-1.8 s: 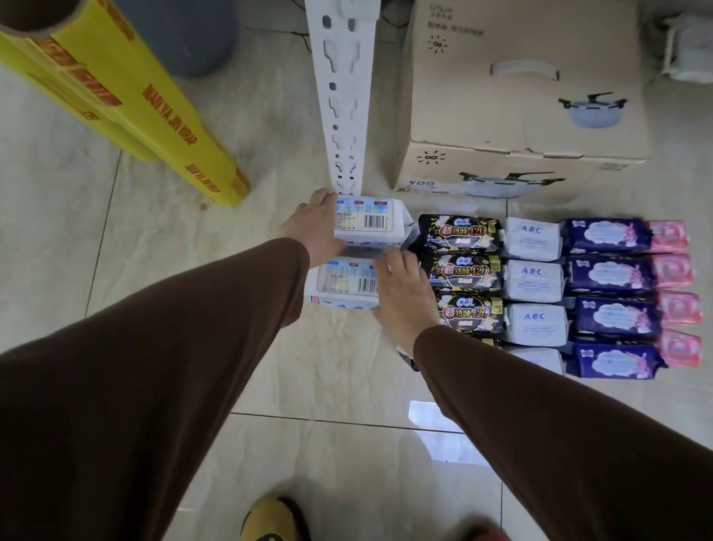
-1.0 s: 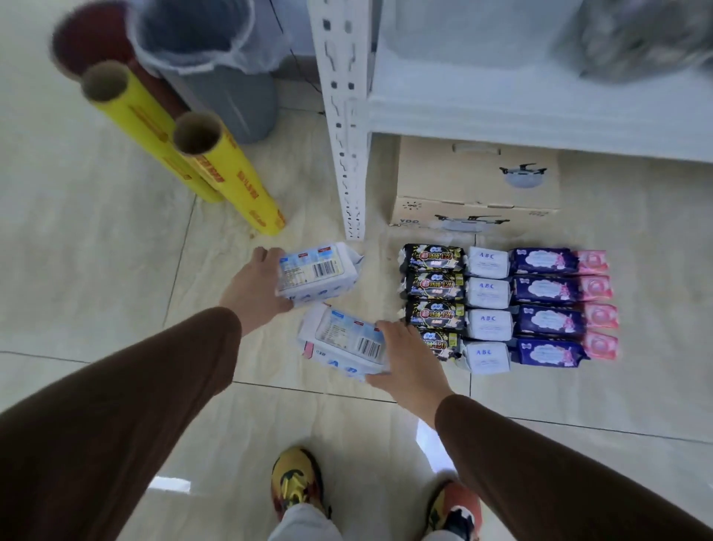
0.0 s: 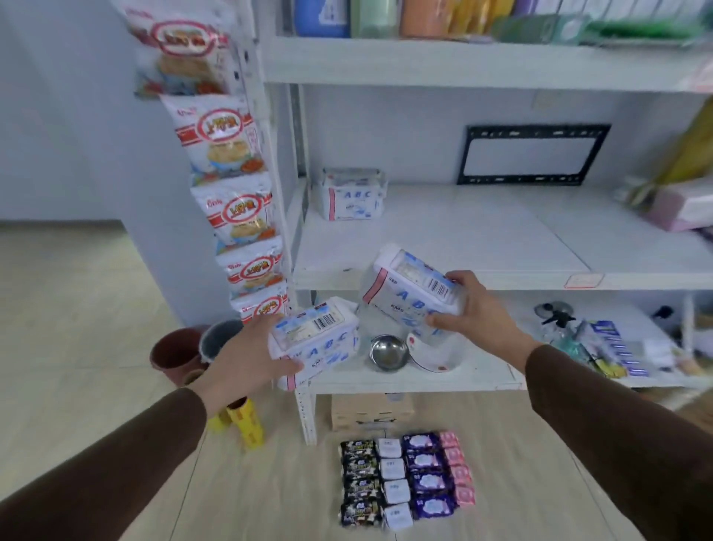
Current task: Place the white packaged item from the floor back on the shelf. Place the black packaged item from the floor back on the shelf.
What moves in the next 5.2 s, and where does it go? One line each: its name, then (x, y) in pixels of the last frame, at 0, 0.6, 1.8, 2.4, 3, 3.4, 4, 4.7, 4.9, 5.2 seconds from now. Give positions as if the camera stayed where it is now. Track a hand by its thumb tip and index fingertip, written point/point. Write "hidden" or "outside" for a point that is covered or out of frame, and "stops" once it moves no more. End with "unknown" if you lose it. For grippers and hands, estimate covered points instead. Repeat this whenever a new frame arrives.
large white ABC pack: (317, 340) (368, 248) (359, 230) (359, 226) stops
large white ABC pack: (412, 292) (412, 211) (355, 199) (357, 195) (354, 199) stops
black printed pack: (361, 512) (361, 512) (361, 512) (361, 512) (361, 512) (361, 512) (361, 512) (361, 512) (358, 513) (355, 526)
left hand: (304, 365)/(288, 317) (353, 258)/(346, 222) (344, 235)/(339, 203) (342, 236)/(331, 196) (370, 265)/(367, 231) (357, 379)/(358, 345) (345, 498)/(343, 468) (350, 500)/(352, 480) (351, 496)/(356, 478) (356, 510)/(351, 487)
right hand: (427, 321)/(444, 282) (426, 215)/(430, 189) (385, 207)/(378, 197) (393, 198)/(386, 190) (411, 255)/(405, 243) (400, 369)/(396, 351) (384, 492)/(381, 471) (378, 522)/(372, 504) (375, 527)/(369, 507) (370, 529)/(365, 518)

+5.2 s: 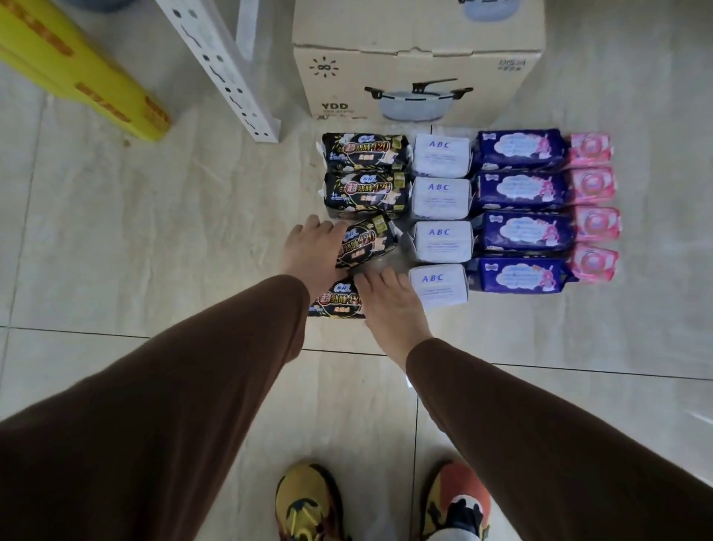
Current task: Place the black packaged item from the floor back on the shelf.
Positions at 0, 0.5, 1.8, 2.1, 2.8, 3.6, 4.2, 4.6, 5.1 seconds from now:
black printed pack: (364, 241) (287, 270) hidden hidden hidden hidden hidden hidden hidden
black printed pack: (340, 299) (358, 354) hidden hidden hidden hidden hidden hidden hidden
left hand: (349, 269)/(342, 228) (261, 299)/(262, 262) unknown
right hand: (375, 304)/(366, 284) (391, 352)/(399, 318) unknown

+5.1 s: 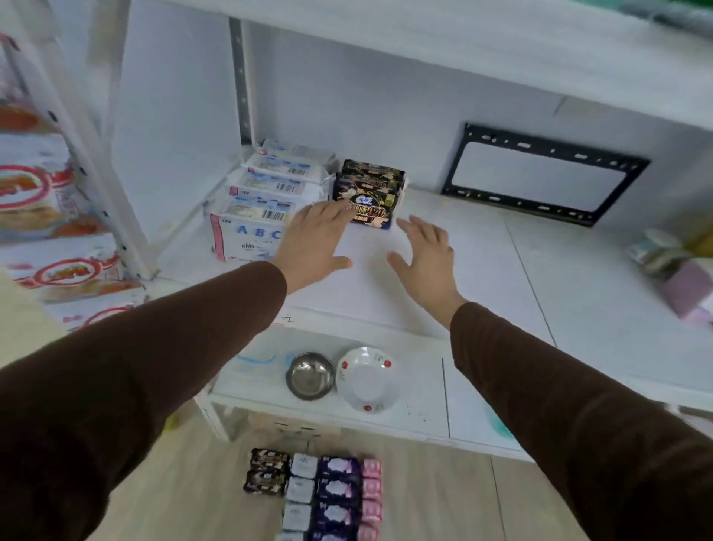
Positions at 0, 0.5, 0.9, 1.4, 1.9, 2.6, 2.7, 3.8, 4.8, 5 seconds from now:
black printed pack: (270, 460) (270, 460) (270, 460) (270, 460) (270, 460) (272, 462) (270, 463) (238, 425) (366, 291) (381, 275)
black printed pack: (265, 482) (265, 482) (265, 482) (265, 482) (265, 482) (254, 494) (250, 499) (295, 461) (433, 251) (407, 231)
left hand: (351, 261)/(351, 207) (308, 405)/(315, 349) (251, 475)/(263, 420) (223, 501)/(232, 459) (244, 488)/(249, 458) (260, 472)/(262, 451) (259, 473)/(257, 458) (216, 440)/(218, 415) (343, 294)/(347, 266) (361, 268)/(367, 242)
right hand: (392, 253)/(401, 222) (356, 405)/(361, 366) (303, 469)/(311, 429) (272, 501)/(282, 472) (272, 495)/(275, 472) (266, 507)/(269, 486) (263, 509)/(267, 494) (298, 486)/(315, 449) (449, 265)/(462, 241) (427, 243)/(433, 225)

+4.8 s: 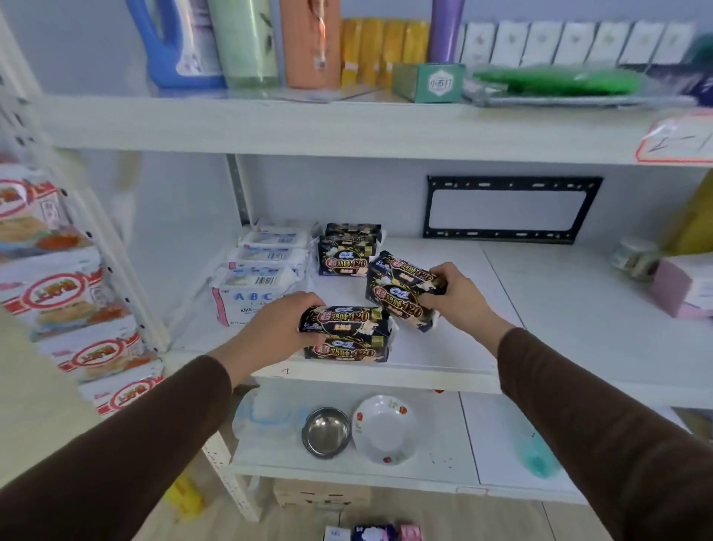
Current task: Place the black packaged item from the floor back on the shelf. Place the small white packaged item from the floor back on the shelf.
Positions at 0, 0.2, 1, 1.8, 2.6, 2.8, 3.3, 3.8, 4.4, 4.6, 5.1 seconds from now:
black printed pack: (345, 332) (359, 317) (349, 292) (345, 291) (337, 282) stops
black printed pack: (404, 289) (381, 275) (348, 258) stops
left hand: (324, 337)/(325, 313) (339, 313)/(342, 290) (333, 292)/(333, 262) (332, 295)/(325, 254) (336, 402)/(332, 360) (335, 462)/(330, 417) outside/(301, 532) outside outside outside outside
right hand: (419, 299)/(428, 277) (399, 283)/(403, 267) (367, 268)/(368, 253) (372, 257)/(374, 245) (383, 392)/(382, 369) (384, 447)/(381, 423) outside outside outside outside outside

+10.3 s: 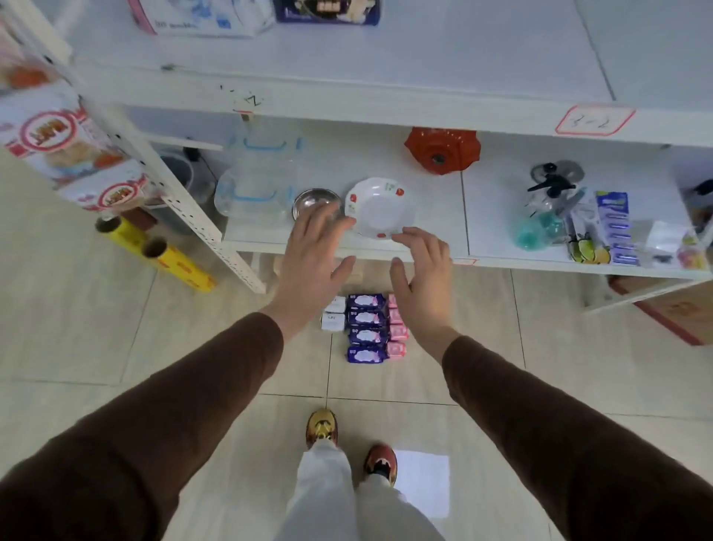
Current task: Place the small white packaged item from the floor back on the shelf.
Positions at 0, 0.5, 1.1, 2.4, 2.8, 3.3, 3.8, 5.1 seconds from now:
small white ABC pack: (335, 305) (335, 305) (335, 305) (304, 319) (291, 303) (268, 191) (384, 31) outside
small white ABC pack: (333, 322) (333, 322) (333, 322) (322, 340) (329, 308) (351, 203) outside outside
left hand: (351, 256)/(350, 222) (313, 325)/(316, 304) (320, 325)/(322, 308) (301, 330)/(297, 314) (289, 315)/(282, 293) (267, 217)/(255, 159) (378, 71)/outside outside
right hand: (401, 261)/(396, 239) (352, 326)/(353, 308) (341, 329)/(336, 313) (326, 351)/(330, 337) (334, 321)/(338, 303) (363, 213)/(366, 173) (519, 22)/outside outside

